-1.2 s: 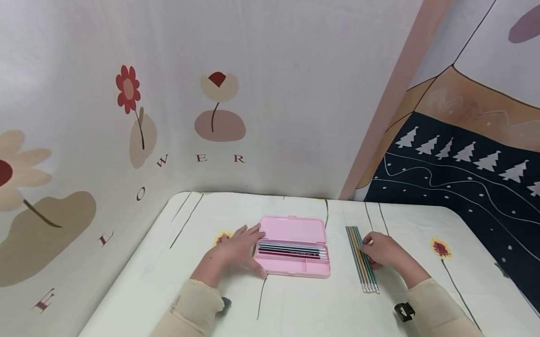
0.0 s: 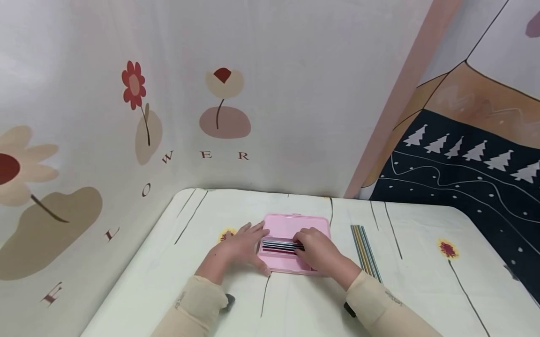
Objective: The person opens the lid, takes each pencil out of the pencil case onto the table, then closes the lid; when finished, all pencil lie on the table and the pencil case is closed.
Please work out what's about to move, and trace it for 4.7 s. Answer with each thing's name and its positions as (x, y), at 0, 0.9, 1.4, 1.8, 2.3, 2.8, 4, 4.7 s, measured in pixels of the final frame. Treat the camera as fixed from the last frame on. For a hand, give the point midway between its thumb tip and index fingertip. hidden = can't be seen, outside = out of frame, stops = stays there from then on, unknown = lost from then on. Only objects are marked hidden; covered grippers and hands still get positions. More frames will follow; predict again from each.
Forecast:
dark green striped pencil: (292, 245) (294, 245) (294, 244) (294, 243) (304, 241) (330, 243) (378, 260) (375, 258)
right hand: (287, 249) (287, 252) (288, 251) (289, 247) (298, 246) (318, 242) (367, 252) (363, 251)

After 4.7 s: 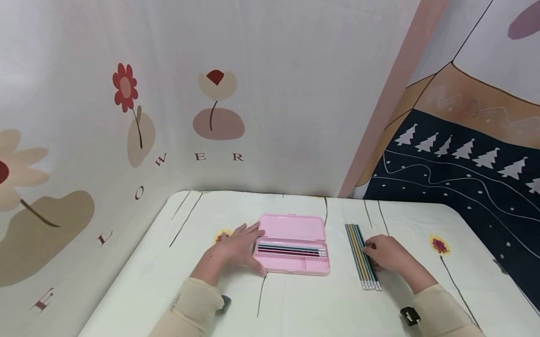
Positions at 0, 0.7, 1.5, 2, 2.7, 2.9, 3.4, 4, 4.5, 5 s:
dark blue striped pencil: (291, 249) (291, 249) (291, 249) (290, 248) (290, 249) (290, 249) (296, 241) (326, 236) (348, 246) (368, 253)
right hand: (357, 249) (339, 242) (284, 251) (279, 251) (277, 253) (277, 252) (284, 244) (314, 235) (335, 237) (356, 243)

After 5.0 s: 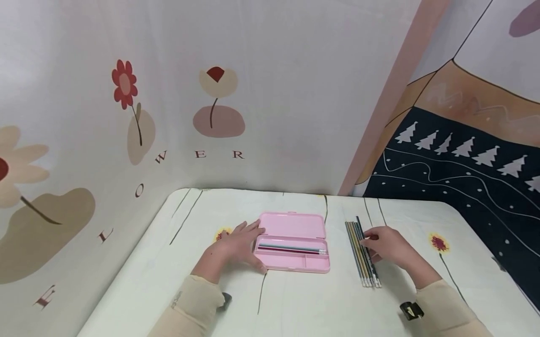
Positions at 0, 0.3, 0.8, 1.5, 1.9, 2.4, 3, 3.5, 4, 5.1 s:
right hand: (356, 241) (362, 244) (362, 244) (360, 243) (357, 236) (299, 241) (280, 251) (280, 251) (281, 250) (282, 245)

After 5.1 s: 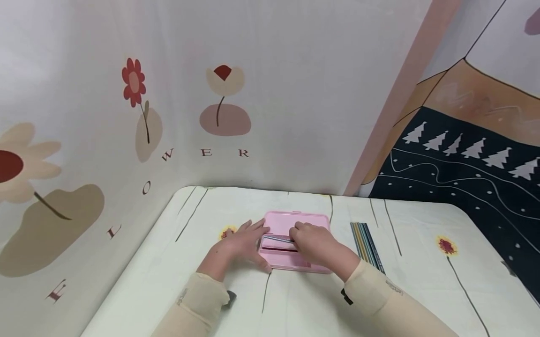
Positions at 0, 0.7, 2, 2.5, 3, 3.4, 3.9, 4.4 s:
teal striped pencil: (296, 242) (329, 237) (358, 255) stops
right hand: (287, 244) (319, 238) (348, 250) (348, 248) (333, 241) (298, 249) (287, 255) (286, 255)

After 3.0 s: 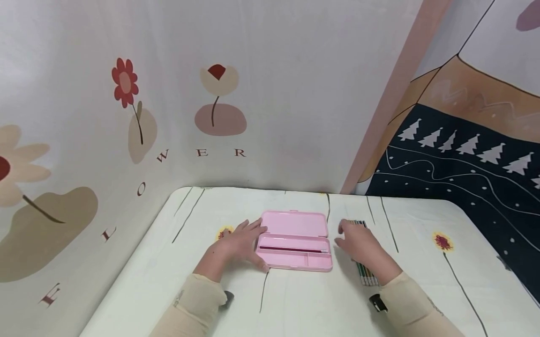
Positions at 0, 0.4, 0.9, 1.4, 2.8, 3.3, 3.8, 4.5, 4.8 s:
red striped pencil: (294, 249) (294, 249) (292, 249) (292, 249) (292, 249) (293, 246) (308, 235) (349, 243) (352, 253)
right hand: (330, 240) (295, 248) (284, 254) (283, 254) (284, 253) (286, 251) (301, 240) (339, 242) (344, 249)

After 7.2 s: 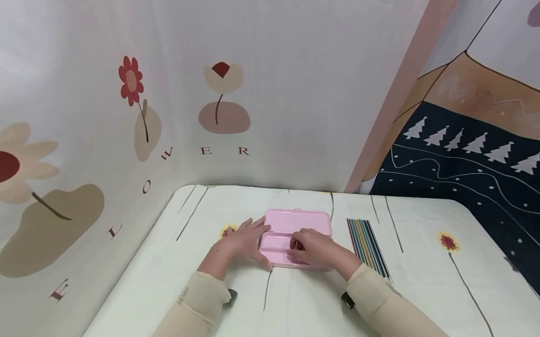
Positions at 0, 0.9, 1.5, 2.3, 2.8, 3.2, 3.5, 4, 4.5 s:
light teal striped pencil: (294, 250) (294, 248) (303, 242) (361, 234) (383, 246) (385, 251) (381, 252) stops
right hand: (284, 255) (283, 252) (294, 245) (351, 233) (375, 240) (376, 245) (372, 242) (370, 242) unknown

